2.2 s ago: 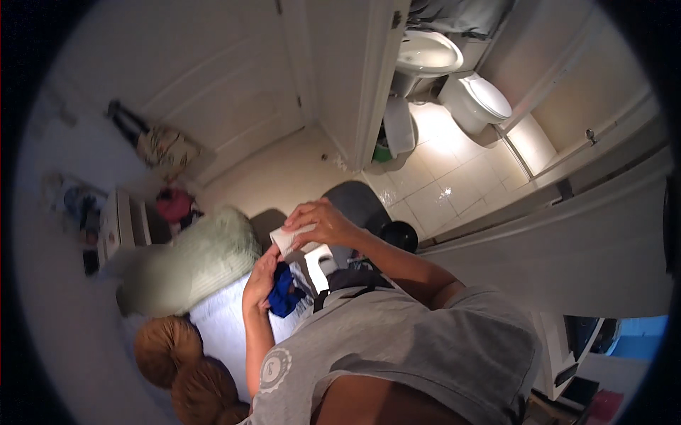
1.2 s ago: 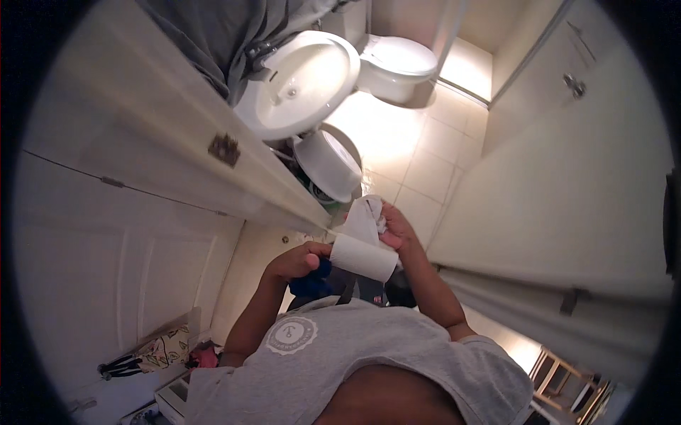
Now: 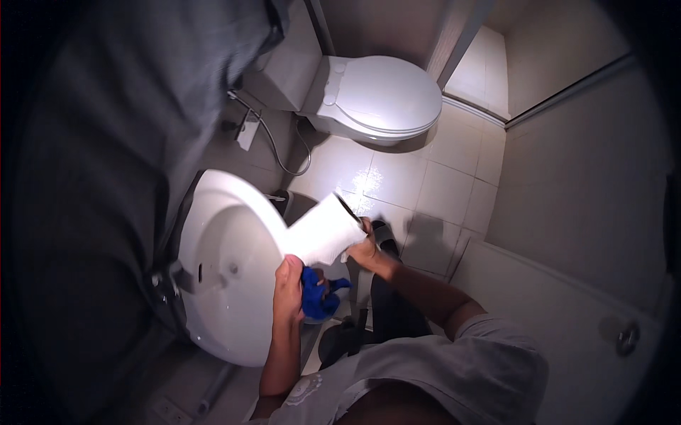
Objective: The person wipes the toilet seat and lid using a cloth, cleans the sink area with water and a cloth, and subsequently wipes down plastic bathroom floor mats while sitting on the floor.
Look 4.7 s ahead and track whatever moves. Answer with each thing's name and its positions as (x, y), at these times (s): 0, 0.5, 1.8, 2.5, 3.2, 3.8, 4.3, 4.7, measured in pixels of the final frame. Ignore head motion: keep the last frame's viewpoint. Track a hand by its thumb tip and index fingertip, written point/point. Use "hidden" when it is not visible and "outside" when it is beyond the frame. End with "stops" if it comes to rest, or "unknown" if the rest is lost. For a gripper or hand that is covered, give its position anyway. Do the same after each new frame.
white toilet paper roll: (322, 231) (296, 122) (281, 119) (285, 111) (292, 112) stops
blue cloth: (319, 295) (294, 161) (292, 142) (293, 143) (298, 148) stops
crumpled white tissue wad: (346, 255) (409, 103) (426, 77) (390, 79) (439, 133) (433, 114) (296, 36) (321, 60)
white toilet lid: (385, 95) (385, 95) (385, 95) (385, 95) (385, 95) (388, 91) (321, 44) (313, 50)
left hand: (281, 255)/(311, 254) (273, 126)/(286, 138) (285, 126)/(279, 136) (287, 121)/(280, 132) (293, 120)/(287, 130) (297, 125)/(290, 127) stops
right hand: (338, 236)/(337, 226) (397, 108)/(403, 101) (415, 81)/(420, 78) (383, 88)/(382, 85) (428, 133)/(431, 131) (428, 115)/(433, 115) (296, 44)/(297, 40) (325, 70)/(328, 65)

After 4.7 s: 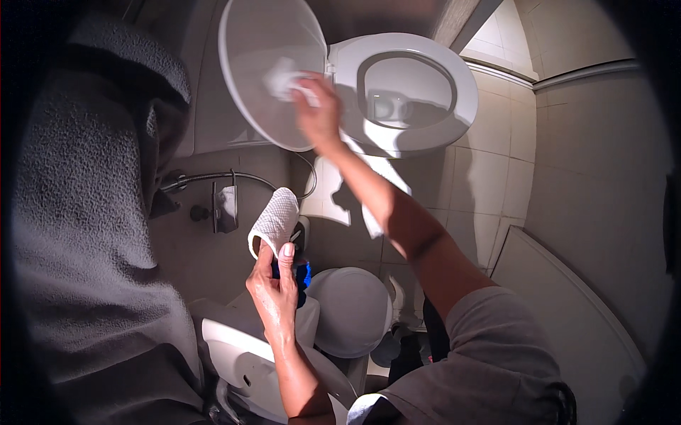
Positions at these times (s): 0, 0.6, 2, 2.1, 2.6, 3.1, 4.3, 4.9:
white toilet paper roll: (273, 223) (279, 225) (303, 222) stops
blue cloth: (301, 277) (303, 277) (323, 277) (326, 275) (320, 278) (320, 276) (324, 271) (279, 263)
crumpled white tissue wad: (285, 81) (214, 61) (383, 132) (351, 122) (452, 120) (465, 78) outside (324, 120)
white toilet seat: (406, 93) (406, 93) (406, 93) (406, 93) (406, 93) (394, 95) (268, 71) (263, 73)
left hand: (288, 244)/(278, 237) (294, 251)/(287, 249) (312, 251)/(302, 250) (315, 248)/(305, 247) (314, 246)/(305, 243) (313, 246)/(302, 241) (321, 248)/(311, 242) (320, 252)/(308, 246)
right hand: (297, 96)/(300, 87) (233, 74)/(223, 67) (379, 138)/(382, 131) (343, 136)/(345, 129) (449, 122)/(450, 121) (467, 84)/(468, 82) (262, 15)/(255, 5) (324, 131)/(321, 124)

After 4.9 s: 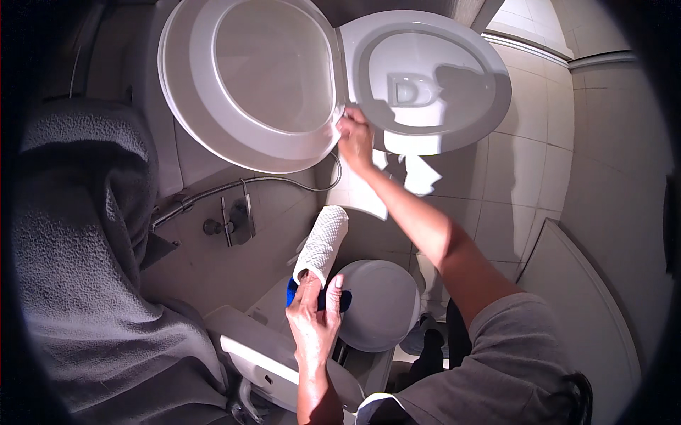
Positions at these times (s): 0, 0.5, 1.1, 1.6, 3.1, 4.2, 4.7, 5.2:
white toilet paper roll: (321, 244) (312, 252) (320, 251) (312, 256) (301, 254) (319, 237) (307, 247) (308, 245)
blue cloth: (295, 293) (336, 300) (340, 304) (337, 304) (330, 306) (343, 291) (334, 297) (336, 295)
crumpled white tissue wad: (339, 116) (263, 143) (436, 143) (405, 8) (341, 139) (538, 95) (510, 98) (357, 51)
white toilet lid: (261, 72) (261, 72) (261, 72) (261, 72) (261, 72) (445, 69) (421, 76) (331, 24)
white toilet seat: (259, 74) (259, 74) (259, 74) (259, 74) (259, 74) hidden hidden (347, 98)
left hand: (338, 280)/(325, 272) (328, 279)/(315, 270) (334, 281)/(321, 276) (331, 287)/(318, 281) (327, 281)/(313, 275) (327, 271)/(316, 261) (325, 272)/(314, 269) (325, 271)/(316, 262)
right hand: (342, 127)/(336, 120) (278, 156)/(272, 146) (439, 151)/(433, 139) (406, 13)/(409, 5) (346, 140)/(345, 136) (518, 89)/(527, 82) (506, 96)/(515, 91) (345, 64)/(365, 38)

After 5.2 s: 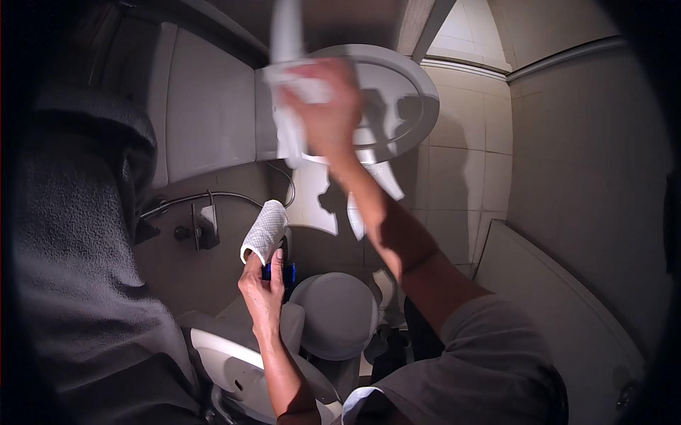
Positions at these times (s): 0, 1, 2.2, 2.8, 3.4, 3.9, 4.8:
white toilet paper roll: (264, 232) (268, 242) (271, 240) (265, 231) (264, 231) (278, 214) (264, 239)
blue cloth: (287, 274) (288, 279) (243, 280) (245, 289) (246, 290) (296, 248) (245, 287)
crumpled white tissue wad: (298, 83) (310, 121) (351, 88) hidden hidden (424, 117) hidden
white toilet lid: (285, 64) (238, 100) (238, 100) (230, 94) (363, 93) stops
white toilet seat: (294, 117) (234, 104) (234, 104) (244, 89) hidden hidden hidden
left hand: (278, 252)/(270, 247) (280, 266)/(271, 264) (281, 265)/(275, 271) (278, 250)/(265, 239) (276, 251)/(264, 240) (268, 256)/(261, 250) (280, 247)/(267, 235)
right hand: (290, 92)/(303, 74) (308, 123)/(309, 115) (351, 87)/(350, 82) (231, 94)/(178, 109) (434, 133)/(422, 102) (395, 129)/(390, 107) (159, 113)/(159, 94)

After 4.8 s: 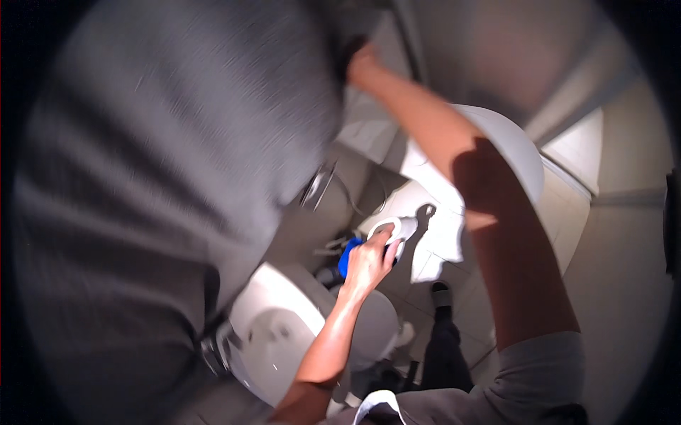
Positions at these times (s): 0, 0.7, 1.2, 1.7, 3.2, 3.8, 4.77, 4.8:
white toilet paper roll: (392, 228) (412, 207) (403, 247) (301, 416) outside outside stops
blue cloth: (349, 256) (379, 235) (367, 273) outside outside outside stops
crumpled white tissue wad: hidden hidden hidden (246, 404) (216, 396) (229, 389) (231, 395) (231, 395)
chrome faucet handle: (214, 354) (214, 354) (214, 354) (214, 354) (205, 377) (197, 388) stops
left hand: (401, 242)/(395, 226) (415, 222)/(412, 214) (406, 265)/(399, 248) (296, 419)/(283, 409) outside outside stops
right hand: (355, 75)/(359, 60) (416, 49)/(420, 41) (424, 27)/(426, 23) (281, 335)/(271, 332) (226, 340)/(224, 333) (249, 357)/(246, 357) (278, 299)/(275, 304) (276, 300)/(274, 306)

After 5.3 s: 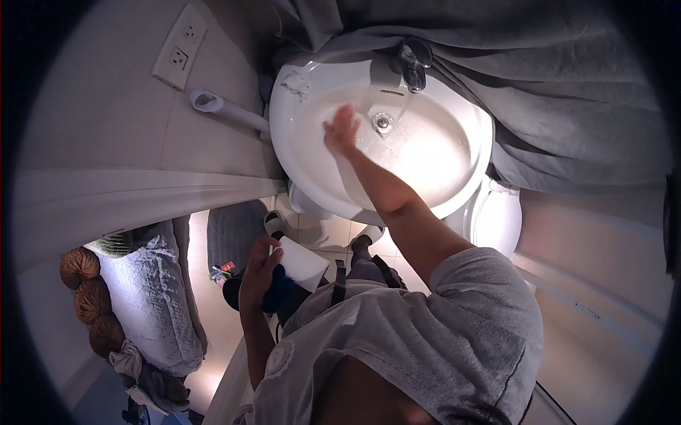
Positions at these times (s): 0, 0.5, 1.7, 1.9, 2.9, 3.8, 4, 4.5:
white toilet paper roll: (300, 263) (295, 264) (298, 261) (311, 251) (305, 252) (314, 247) (306, 251) (300, 252)
blue cloth: (277, 289) (272, 286) (277, 287) (287, 276) (281, 274) (290, 269) (282, 276) (278, 278)
crumpled white tissue wad: (297, 84) (297, 84) (297, 84) (297, 84) (297, 84) (297, 84) (297, 84) (272, 85)
left hand: (281, 251)/(278, 245) (275, 252)/(271, 248) (277, 250)/(273, 244) (289, 241)/(286, 235) (286, 239)/(283, 234) (297, 232)/(294, 225) (286, 238)/(282, 232) (281, 242)/(277, 235)
right hand: (326, 123)/(342, 106) (323, 167)/(309, 155) (370, 119)/(369, 115) (390, 105)/(386, 109) (316, 181)/(304, 166) (351, 201)/(335, 192) (319, 151)/(309, 136) (272, 95)/(268, 82)

